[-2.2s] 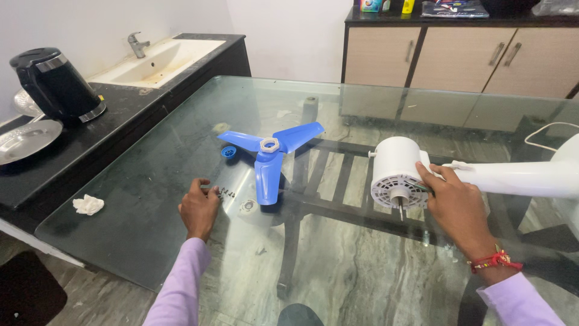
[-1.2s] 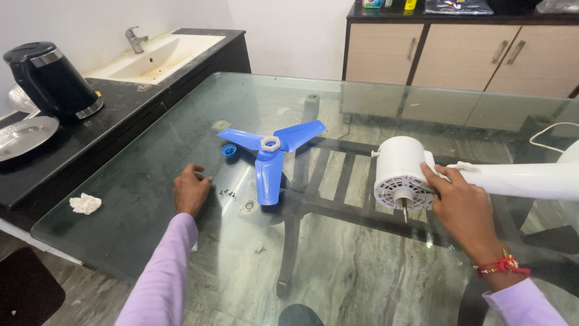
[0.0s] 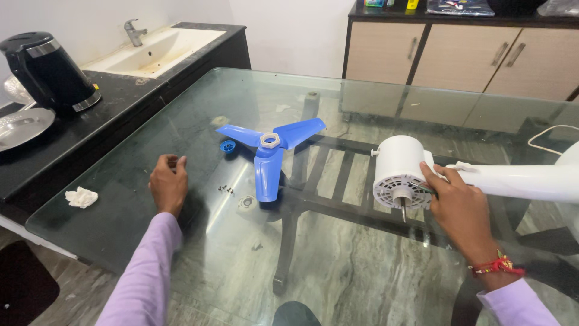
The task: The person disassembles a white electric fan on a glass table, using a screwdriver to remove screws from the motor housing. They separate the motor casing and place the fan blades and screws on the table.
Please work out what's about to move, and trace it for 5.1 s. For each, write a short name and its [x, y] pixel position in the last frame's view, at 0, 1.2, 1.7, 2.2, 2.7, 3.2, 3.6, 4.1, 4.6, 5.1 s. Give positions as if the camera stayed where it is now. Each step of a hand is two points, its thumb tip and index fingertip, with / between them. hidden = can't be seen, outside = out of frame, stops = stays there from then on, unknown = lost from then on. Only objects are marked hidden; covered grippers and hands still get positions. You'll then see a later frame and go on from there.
white electric fan body with motor housing: [403, 169] [395, 167] [393, 168] [394, 168] [393, 167] [393, 167] [395, 167] [393, 165] stops
green-handled screwdriver: hidden hidden [448, 180] [422, 194] [417, 195] [406, 192] [414, 195] [408, 186] hidden hidden
left hand: [182, 159]/[176, 159] [400, 206]/[388, 161] [393, 201]/[384, 160] [394, 208]/[391, 167] [395, 208]/[391, 166] [392, 208]/[392, 165] [395, 206]/[392, 167] [393, 203]/[391, 167] stops
right hand: [431, 194]/[422, 165] [424, 202]/[407, 169] [433, 187]/[442, 174] [415, 194]/[421, 198] [407, 195]/[412, 198] [401, 198]/[409, 204] [410, 198]/[416, 198] [407, 191]/[413, 192] [414, 199]/[411, 183] [408, 195]/[412, 188]

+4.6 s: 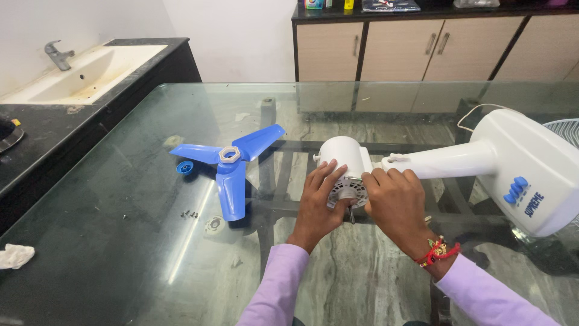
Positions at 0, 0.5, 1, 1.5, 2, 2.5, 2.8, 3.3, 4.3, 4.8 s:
left hand: [352, 202]/[346, 168] [351, 203]/[345, 168] [353, 202]/[343, 170] [364, 207]/[341, 166] [357, 210]/[340, 168] [356, 212]/[341, 168] [354, 202]/[339, 178] [342, 187]/[342, 181] [346, 196]/[346, 174] [345, 197]/[345, 177]
right hand: [374, 195]/[368, 181] [368, 193]/[370, 186] [372, 188]/[364, 178] [364, 193]/[363, 179] [372, 187]/[366, 181] [375, 188]/[369, 183] [376, 186]/[369, 181] [375, 186]/[366, 181] [375, 190]/[367, 182] [391, 177]/[388, 172]

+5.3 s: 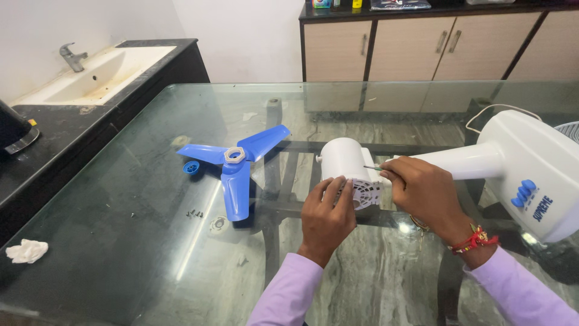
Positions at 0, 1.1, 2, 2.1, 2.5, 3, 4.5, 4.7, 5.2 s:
green-handled screwdriver: [380, 169] [376, 195] hidden hidden hidden hidden [379, 174] [384, 163] [362, 151]
left hand: [348, 195]/[349, 179] [341, 188]/[332, 170] [336, 189]/[341, 171] [334, 188]/[340, 171] [333, 187]/[339, 170] [336, 185]/[339, 169] [344, 173]/[333, 160] stops
right hand: [389, 173]/[387, 168] [370, 197]/[374, 191] [379, 185]/[372, 182] [376, 186]/[371, 184] [375, 190]/[370, 183] [371, 185]/[369, 182] [390, 188]/[380, 178] [386, 168]/[386, 160] [363, 157]/[357, 156]

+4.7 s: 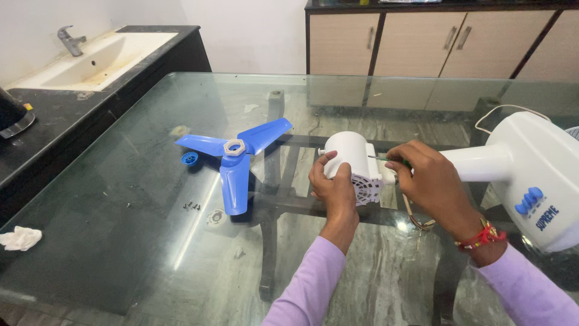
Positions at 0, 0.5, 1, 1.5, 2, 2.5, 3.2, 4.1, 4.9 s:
green-handled screwdriver: [389, 160] [366, 147] [356, 153] [352, 157] [351, 157] [352, 158] [354, 157] [355, 153] [357, 140]
left hand: [347, 168]/[336, 154] [345, 170]/[334, 155] [344, 173]/[336, 156] [345, 174]/[335, 156] [344, 174]/[336, 157] [338, 166]/[337, 151] [332, 169]/[339, 152] [333, 167]/[337, 149] [362, 199]/[340, 150]
right hand: [391, 165]/[391, 157] [367, 153]/[362, 152] [362, 150]/[356, 153] [362, 148]/[352, 155] [360, 153]/[352, 158] [360, 153]/[355, 156] [364, 147]/[353, 152] [362, 148]/[358, 149] [351, 149]/[349, 113]

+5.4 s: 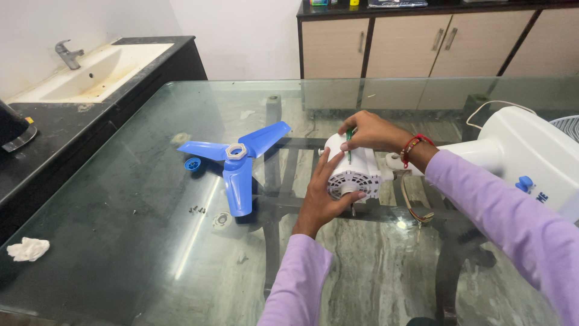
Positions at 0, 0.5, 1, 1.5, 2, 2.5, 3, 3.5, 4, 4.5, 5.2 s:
green-handled screwdriver: [348, 140] [349, 142] [348, 143] [351, 136] [357, 132] [362, 134] [357, 137] [356, 129] [346, 135] [345, 122] [397, 114]
left hand: [364, 198]/[342, 152] [365, 197]/[342, 151] [366, 196]/[342, 150] [365, 197]/[341, 151] [365, 197]/[341, 151] [368, 198]/[339, 157] stops
right hand: [346, 149]/[344, 134] [343, 133]/[344, 132] [341, 136]/[343, 132] [343, 127]/[346, 123] [351, 121]/[353, 117] [357, 119]/[360, 118] [351, 125]/[354, 126] [350, 115]/[350, 114] [339, 121]/[341, 119] [336, 118]/[335, 111] [417, 96]/[414, 102]

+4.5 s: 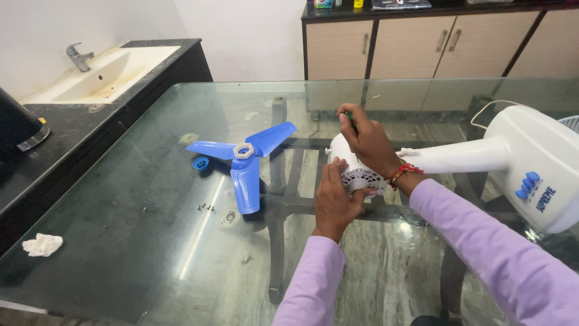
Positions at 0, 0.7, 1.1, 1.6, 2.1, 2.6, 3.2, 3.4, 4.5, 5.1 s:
green-handled screwdriver: [351, 122] [402, 114] [415, 145] [413, 176] [396, 184] [410, 205] [392, 201] [390, 189] [409, 180] [415, 157]
left hand: [370, 189]/[342, 163] [371, 190]/[343, 162] [361, 182]/[333, 156] [332, 168]/[313, 151] [365, 197]/[341, 152] [367, 194]/[341, 151] [378, 164]/[346, 156] [362, 144]/[340, 146] [367, 194]/[334, 137] [368, 191]/[331, 138]
right hand: [342, 118]/[341, 112] [422, 96]/[419, 103] [424, 137]/[426, 140] [407, 177]/[405, 167] [394, 192]/[399, 181] [397, 192]/[398, 167] [385, 197]/[396, 156] [390, 183]/[390, 147] [399, 181]/[388, 147] [417, 160]/[404, 140]

